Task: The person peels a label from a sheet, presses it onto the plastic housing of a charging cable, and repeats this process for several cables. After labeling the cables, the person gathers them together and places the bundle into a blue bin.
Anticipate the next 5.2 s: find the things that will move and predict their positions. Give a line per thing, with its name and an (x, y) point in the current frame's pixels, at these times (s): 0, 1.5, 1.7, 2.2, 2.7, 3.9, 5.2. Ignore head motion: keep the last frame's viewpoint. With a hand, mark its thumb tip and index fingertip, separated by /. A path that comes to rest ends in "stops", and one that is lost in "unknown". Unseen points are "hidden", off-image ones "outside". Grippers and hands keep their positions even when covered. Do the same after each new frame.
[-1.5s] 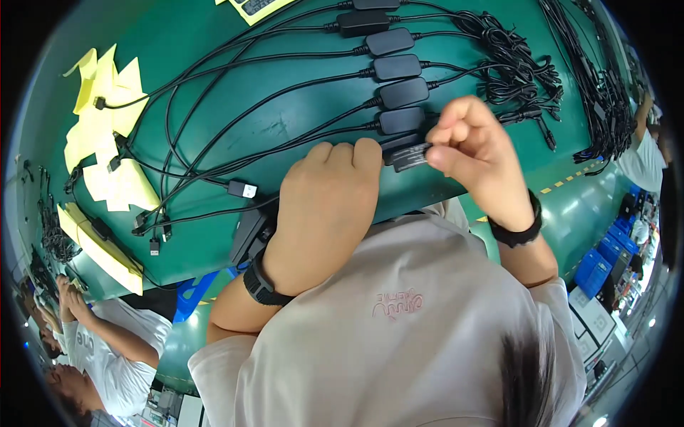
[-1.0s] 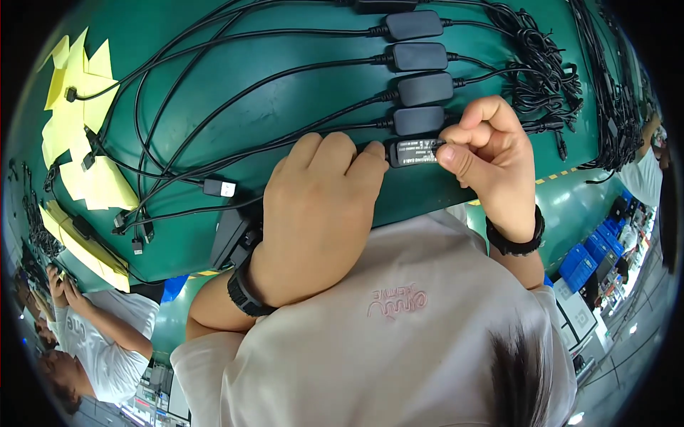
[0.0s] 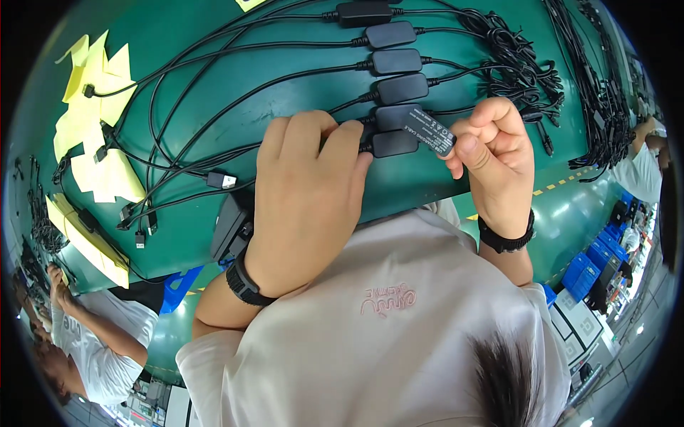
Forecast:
black printed label: (430, 131) (408, 215) (456, 161) (449, 158) (442, 155) (456, 136) hidden
left hand: (358, 157)/(358, 131) (383, 224)/(388, 215) (343, 199)/(343, 170) (322, 243)/(311, 191) (347, 220)/(363, 177) (355, 179)/(369, 125) unknown
right hand: (458, 138)/(471, 120) (427, 212)/(433, 197) (469, 178)/(474, 163) (457, 177)/(458, 143) (456, 158)/(461, 151) (468, 141)/(463, 139) (339, 360)/outside

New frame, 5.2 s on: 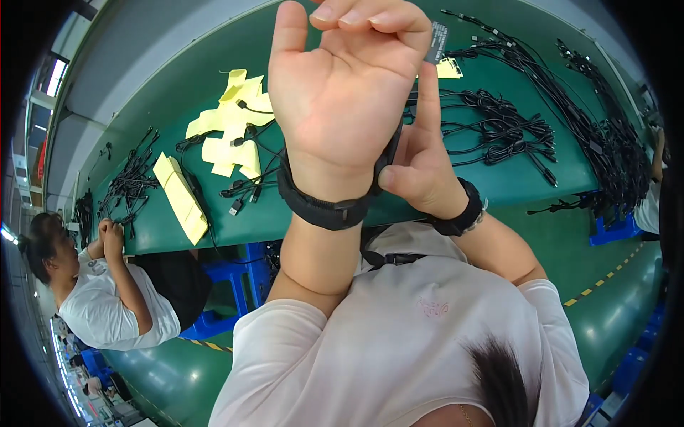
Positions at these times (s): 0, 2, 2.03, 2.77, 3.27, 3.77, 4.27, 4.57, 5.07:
black printed label: (436, 43) (434, 69) (432, 76) (422, 95) (422, 96) (421, 96) (421, 96) (419, 93) (415, 92)
left hand: outside (393, 125)/(396, 85) (394, 125)/(397, 84) (401, 141)/(404, 96) (401, 140)/(403, 97) unknown
right hand: (375, 174)/(421, 63) (448, 66)/(446, 70) (444, 71)/(443, 76) (434, 86)/(438, 93) (435, 86)/(438, 93) (434, 87)/(437, 93) (433, 87)/(437, 93) (432, 88)/(437, 92) (427, 91)/(433, 92)

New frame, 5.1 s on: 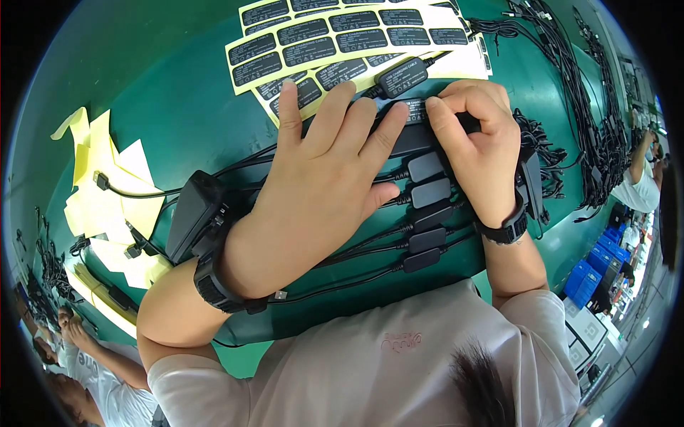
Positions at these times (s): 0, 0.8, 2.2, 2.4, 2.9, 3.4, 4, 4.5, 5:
black printed label: (413, 111) (418, 111) (421, 111) (421, 109) (521, 145) (509, 166) (497, 161) (439, 118) (421, 109)
black charging cable with housing: (410, 112) hidden (419, 111) (421, 109) (521, 145) (510, 166) (497, 159) (439, 118) (421, 109)
right hand: (432, 103)/(444, 109) (444, 103)/(455, 117) (461, 109)/(464, 73) (449, 111)/(448, 81) (533, 158)/(568, 132) (519, 168)/(556, 138) (490, 158)/(518, 120) (468, 100)/(462, 87) (466, 102)/(475, 82)

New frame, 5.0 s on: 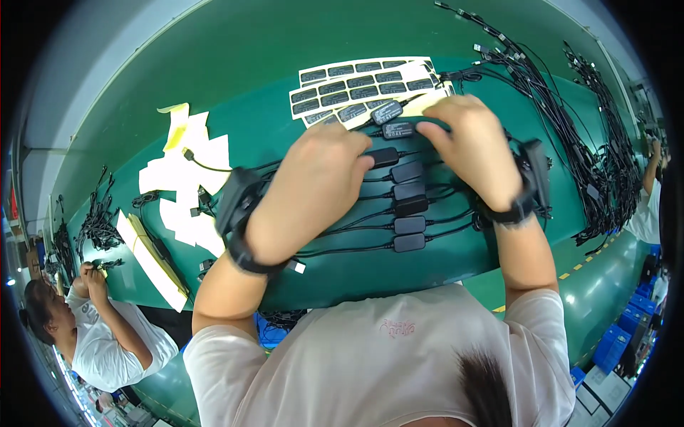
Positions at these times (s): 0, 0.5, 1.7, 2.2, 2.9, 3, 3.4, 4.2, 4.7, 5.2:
black charging cable with housing: (381, 158) (381, 158) (381, 158) (381, 158) (381, 158) (381, 158) (381, 158) (381, 158) (397, 168) (400, 179)
yellow sheet of black labels: (358, 88) (358, 88) (361, 90) (398, 132) (393, 222) (390, 226) (396, 221) (372, 238) stops
black printed label: hidden hidden hidden hidden (424, 226) (422, 228) (406, 178) (377, 104) (418, 177) (400, 182)
left hand: (365, 162)/(366, 149) (441, 400)/(433, 396) (225, 186)/(211, 173) (338, 118)/(315, 87) (392, 246)/(390, 222) (395, 240)/(394, 220) (394, 237)/(394, 227) (339, 182)/(341, 158) (369, 191)/(370, 179) (370, 203)/(371, 187)
right hand: (427, 126)/(433, 112) (566, 79)/(563, 67) (352, 75)/(331, 51) (374, 120)/(345, 92) (431, 219)/(428, 203) (439, 206)/(441, 198) (407, 228)/(411, 217) (419, 159)/(392, 109) (434, 173)/(433, 164) (413, 174)/(415, 170)

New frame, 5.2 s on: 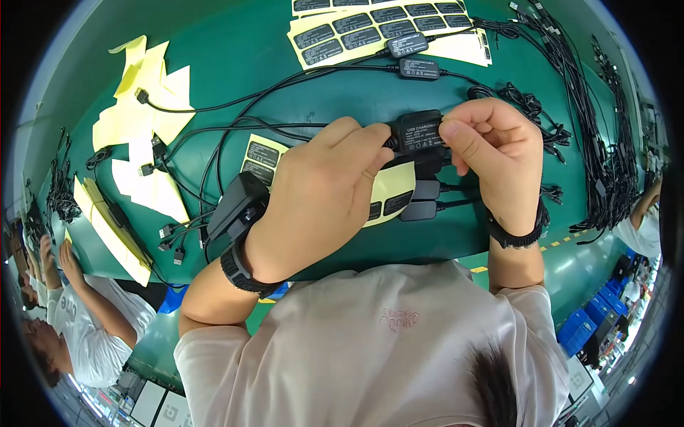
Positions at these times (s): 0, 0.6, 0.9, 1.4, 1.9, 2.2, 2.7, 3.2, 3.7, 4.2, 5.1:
black charging cable with housing: (419, 129) (421, 133) (420, 133) (419, 133) (418, 134) (415, 130) (420, 133) (426, 90) (400, 91) stops
yellow sheet of black labels: (369, 192) (369, 192) (369, 192) (369, 192) (369, 192) (369, 192) (369, 192) (369, 192) (363, 171) (370, 193) (365, 194)
black printed label: (423, 135) (427, 140) (426, 139) (423, 139) (419, 139) (414, 130) (410, 134) (426, 90) (400, 91) stops
black printed label: (399, 203) (399, 203) (399, 203) (399, 203) (399, 203) (399, 203) (399, 203) (399, 203) (397, 177) (392, 192) (402, 184)

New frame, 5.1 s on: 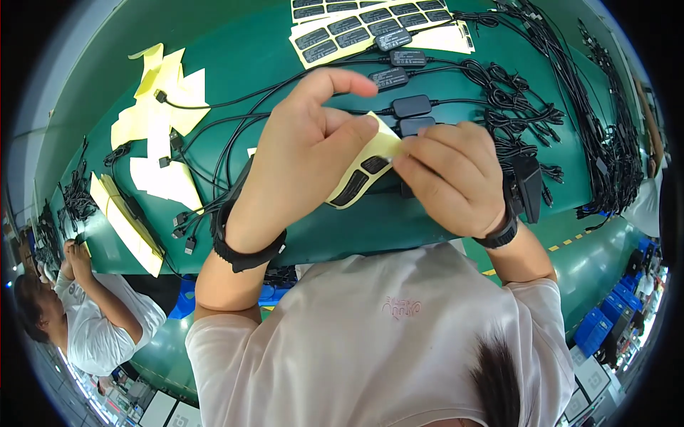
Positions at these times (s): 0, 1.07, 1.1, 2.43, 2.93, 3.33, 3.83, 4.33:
black charging cable with housing: (411, 106) (425, 100) (425, 99) (417, 111) stops
yellow sheet of black labels: (361, 165) (259, 163) stops
black printed label: (397, 158) (470, 7) (470, 5) (423, 113) (422, 112) (422, 113) (420, 115) (417, 115)
left hand: (364, 120)/(366, 98) (393, 112)/(383, 103) (393, 114)/(384, 105) (397, 127)/(388, 118) (398, 126)/(389, 121) (398, 127)/(389, 122) (397, 126)/(390, 123) (390, 126)/(385, 121)
right hand: (418, 162)/(408, 160) (460, 100)/(475, 20) (461, 94)/(479, 19) (444, 99)/(439, 96) (444, 99)/(440, 96) (443, 101)/(439, 95) (437, 104)/(439, 98) (454, 91)/(461, 75)

